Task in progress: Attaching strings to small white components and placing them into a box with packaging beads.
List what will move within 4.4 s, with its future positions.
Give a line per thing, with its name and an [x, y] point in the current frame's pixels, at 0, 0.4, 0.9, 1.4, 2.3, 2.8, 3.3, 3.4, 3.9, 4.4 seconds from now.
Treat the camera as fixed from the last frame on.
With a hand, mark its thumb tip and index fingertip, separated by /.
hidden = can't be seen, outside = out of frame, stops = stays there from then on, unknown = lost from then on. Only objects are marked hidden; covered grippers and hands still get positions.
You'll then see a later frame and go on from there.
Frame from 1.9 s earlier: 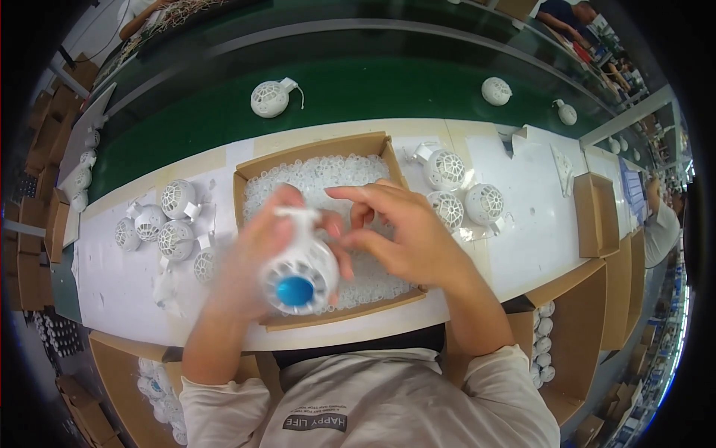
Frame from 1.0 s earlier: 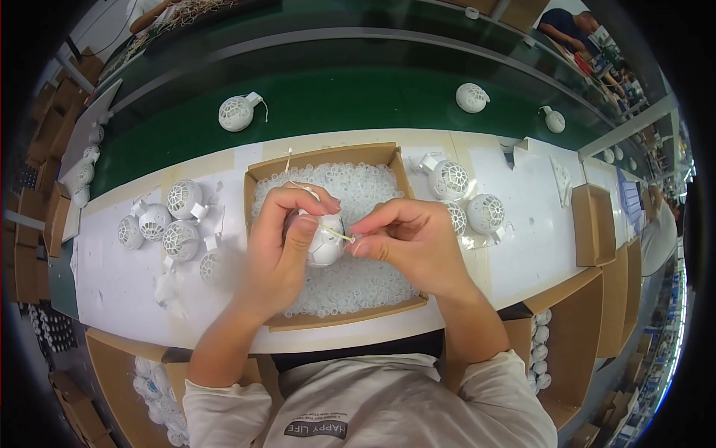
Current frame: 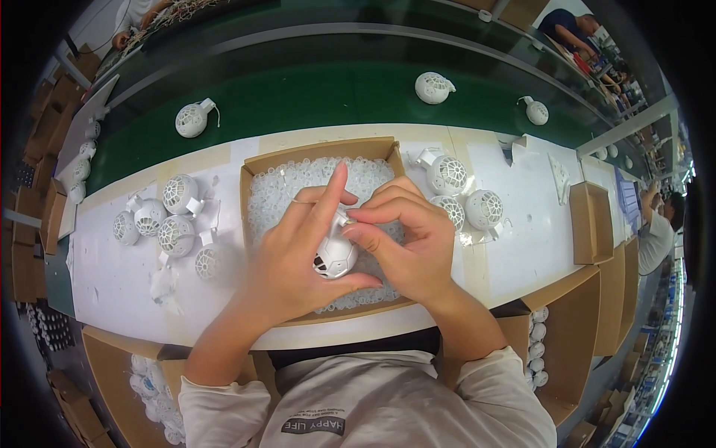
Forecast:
white lattice ball with wires: [333, 253] [332, 255] [333, 251] [138, 378] hidden hidden hidden hidden hidden hidden
white lattice ball with wires: [191, 120] [191, 120] [191, 120] [191, 120] [147, 103] [304, 205] [294, 231] [294, 239] [287, 234] [287, 234]
small clear plastic ring: hidden hidden hidden hidden hidden hidden [364, 220] [355, 227] stops
left hand: [379, 280]/[356, 173] [363, 258]/[348, 167] [342, 258]/[351, 177] [146, 405]/[128, 362] [141, 103]/[143, 96] [299, 181]/[294, 176] [321, 224]/[314, 212] [337, 237]/[329, 227] [327, 229]/[315, 220] [326, 230]/[312, 219]
right hand: [350, 235]/[355, 220] [354, 241]/[356, 229] [352, 229]/[360, 221] [353, 242]/[355, 236] [342, 250]/[347, 247] [348, 249]/[345, 242] [368, 225]/[362, 212] [363, 230]/[356, 215] [365, 233]/[354, 217] [356, 233]/[346, 218]

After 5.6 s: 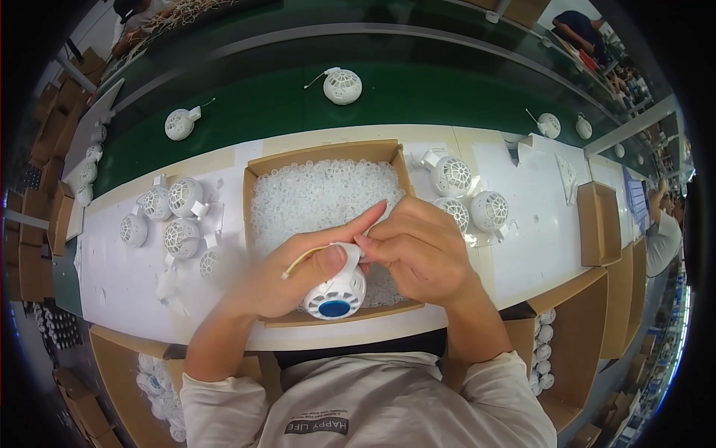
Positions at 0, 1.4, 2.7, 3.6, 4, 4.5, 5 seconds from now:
white lattice ball with wires: [333, 289] [294, 222] [327, 239] [333, 247] [333, 247] [333, 238] [139, 384]
left hand: [348, 248]/[371, 210] [312, 208]/[298, 184] [361, 253]/[341, 164] [366, 261]/[358, 193] [363, 260]/[336, 165] [334, 240]/[348, 183] [130, 382]/[105, 337]
right hand: [370, 247]/[372, 249] [361, 227]/[361, 212] [361, 225]/[360, 205] [375, 226]/[369, 220] [366, 231]/[364, 204] [368, 232]/[360, 220] [359, 242]/[362, 236]

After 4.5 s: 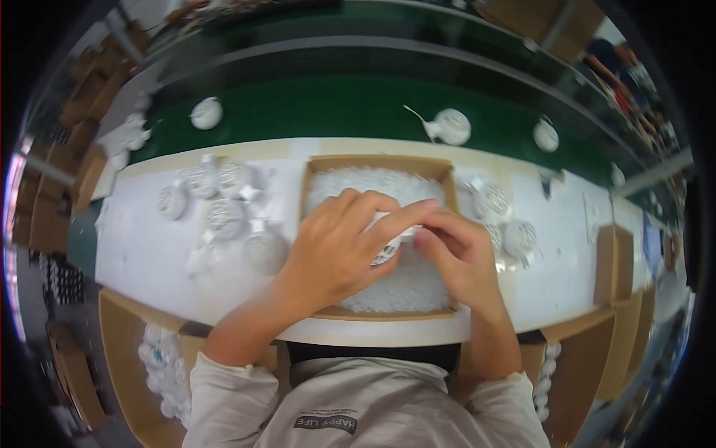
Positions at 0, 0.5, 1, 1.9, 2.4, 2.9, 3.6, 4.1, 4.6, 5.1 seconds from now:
white lattice ball with wires: [384, 241] [144, 356] hidden hidden hidden hidden hidden hidden hidden hidden
white lattice ball with wires: [206, 113] [206, 113] [183, 114] [371, 251] [367, 264] [365, 262] [368, 280] [366, 286] [346, 201] [360, 220]
left hand: [381, 243]/[409, 192] [134, 352]/[118, 302] [189, 125]/[176, 112] [384, 255]/[394, 207] [377, 266]/[387, 231] [386, 271]/[398, 235] [401, 283]/[424, 231] [406, 250]/[421, 221] [338, 174]/[364, 132] [361, 193]/[370, 165]
right hand: [414, 240]/[409, 228] [399, 250]/[402, 244] [395, 255]/[400, 254] [437, 213]/[432, 200] [424, 221]/[418, 205] [433, 229]/[424, 216] [414, 266]/[416, 252] [422, 249]/[427, 242] [402, 246]/[404, 236] [405, 239]/[406, 233]

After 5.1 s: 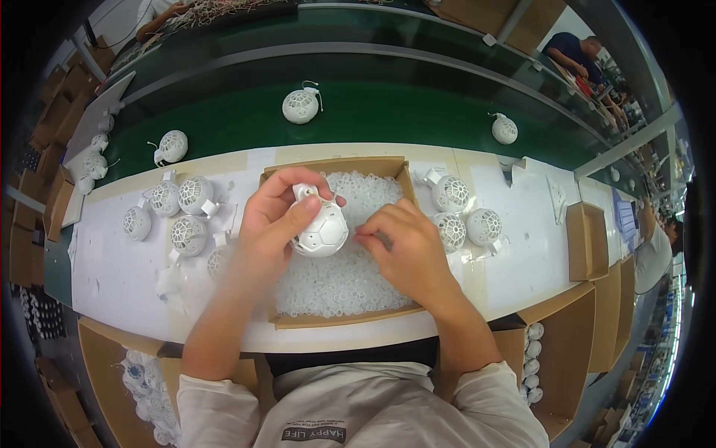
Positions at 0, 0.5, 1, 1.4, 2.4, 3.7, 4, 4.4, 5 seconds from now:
white lattice ball with wires: [318, 226] [326, 250] [336, 254] [334, 242] [344, 268] hidden hidden hidden hidden
white lattice ball with wires: [300, 106] [300, 106] [300, 106] [300, 106] [300, 106] [159, 137] [179, 113] [276, 222] [318, 297]
left hand: [312, 198]/[320, 169] [321, 217]/[316, 203] [344, 230]/[337, 218] [354, 237]/[352, 186] [348, 232]/[355, 207] [153, 144]/[146, 122] [189, 109]/[180, 95] [276, 201]/[311, 158] [297, 296]/[366, 292]
right hand: [365, 241]/[364, 235] [372, 237]/[369, 221] [375, 252]/[375, 228] [371, 243]/[370, 225] [371, 241]/[372, 236] [365, 247]/[368, 242] [365, 246]/[363, 240] [365, 239]/[362, 232] [377, 249]/[369, 239]

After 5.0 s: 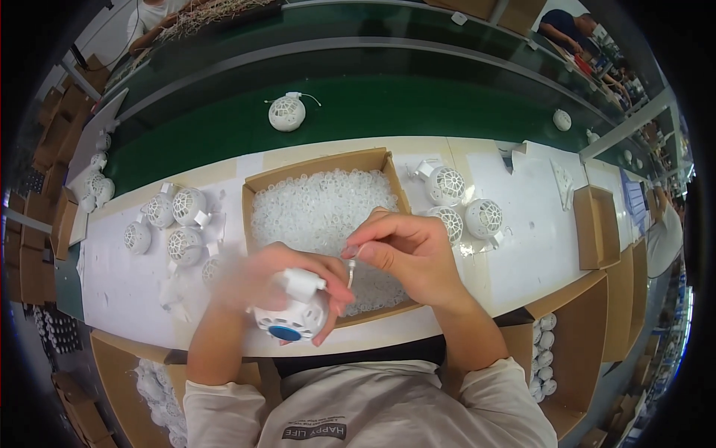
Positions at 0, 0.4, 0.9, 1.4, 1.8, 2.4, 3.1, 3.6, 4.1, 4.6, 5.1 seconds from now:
white lattice ball with wires: [291, 308] [295, 304] [306, 261] [323, 279] [328, 292] [329, 285] [289, 228] [296, 231] [298, 237] [305, 243] [326, 261]
left hand: [271, 307]/[347, 299] [279, 305]/[343, 297] [322, 275]/[345, 222] [343, 293]/[349, 200] [332, 266]/[354, 201] [344, 244]/[357, 202] [287, 210]/[290, 169] [299, 220]/[298, 180] [311, 234]/[305, 190] [325, 243]/[318, 197] [352, 270]/[333, 187]
right hand: [359, 252]/[350, 242] [362, 269]/[355, 260] [358, 258]/[358, 244] [358, 261]/[353, 245] [355, 273]/[355, 256] [361, 249]/[360, 236] [356, 245]/[357, 237] [352, 253]/[356, 240] [352, 258]/[356, 241] [347, 261]/[351, 242] [357, 246]/[355, 231]

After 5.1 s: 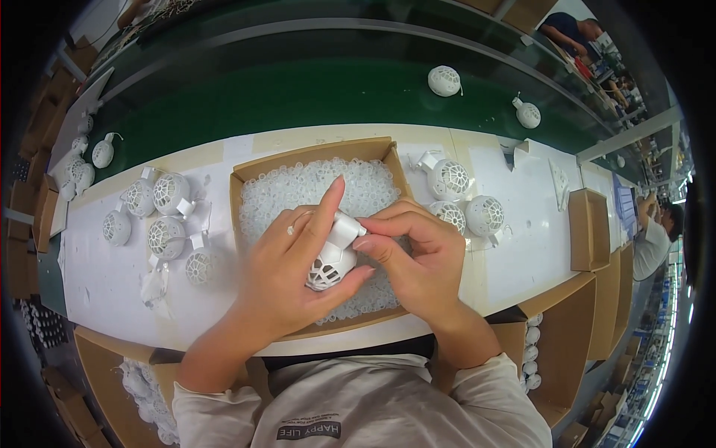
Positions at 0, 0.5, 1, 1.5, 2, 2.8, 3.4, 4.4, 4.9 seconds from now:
white lattice ball with wires: [329, 260] [328, 267] [313, 273] [140, 394] hidden hidden hidden hidden hidden
white lattice ball with wires: [444, 81] [444, 81] [444, 81] [444, 81] [444, 81] [319, 208] [295, 219] [330, 257] [331, 279]
left hand: [353, 268]/[340, 178] [357, 282]/[343, 190] [334, 281]/[337, 199] [128, 394]/[112, 351] [325, 77]/[326, 46] [317, 205]/[324, 171] [319, 209]/[325, 179] [362, 259]/[350, 179] [366, 297]/[351, 193]
right hand: [360, 243]/[359, 227] [364, 238]/[361, 225] [346, 260]/[344, 237] [348, 251]/[354, 244] [349, 257]/[346, 249] [377, 240]/[387, 207] [356, 267]/[369, 220] [365, 252]/[388, 218] [375, 247]/[375, 251]

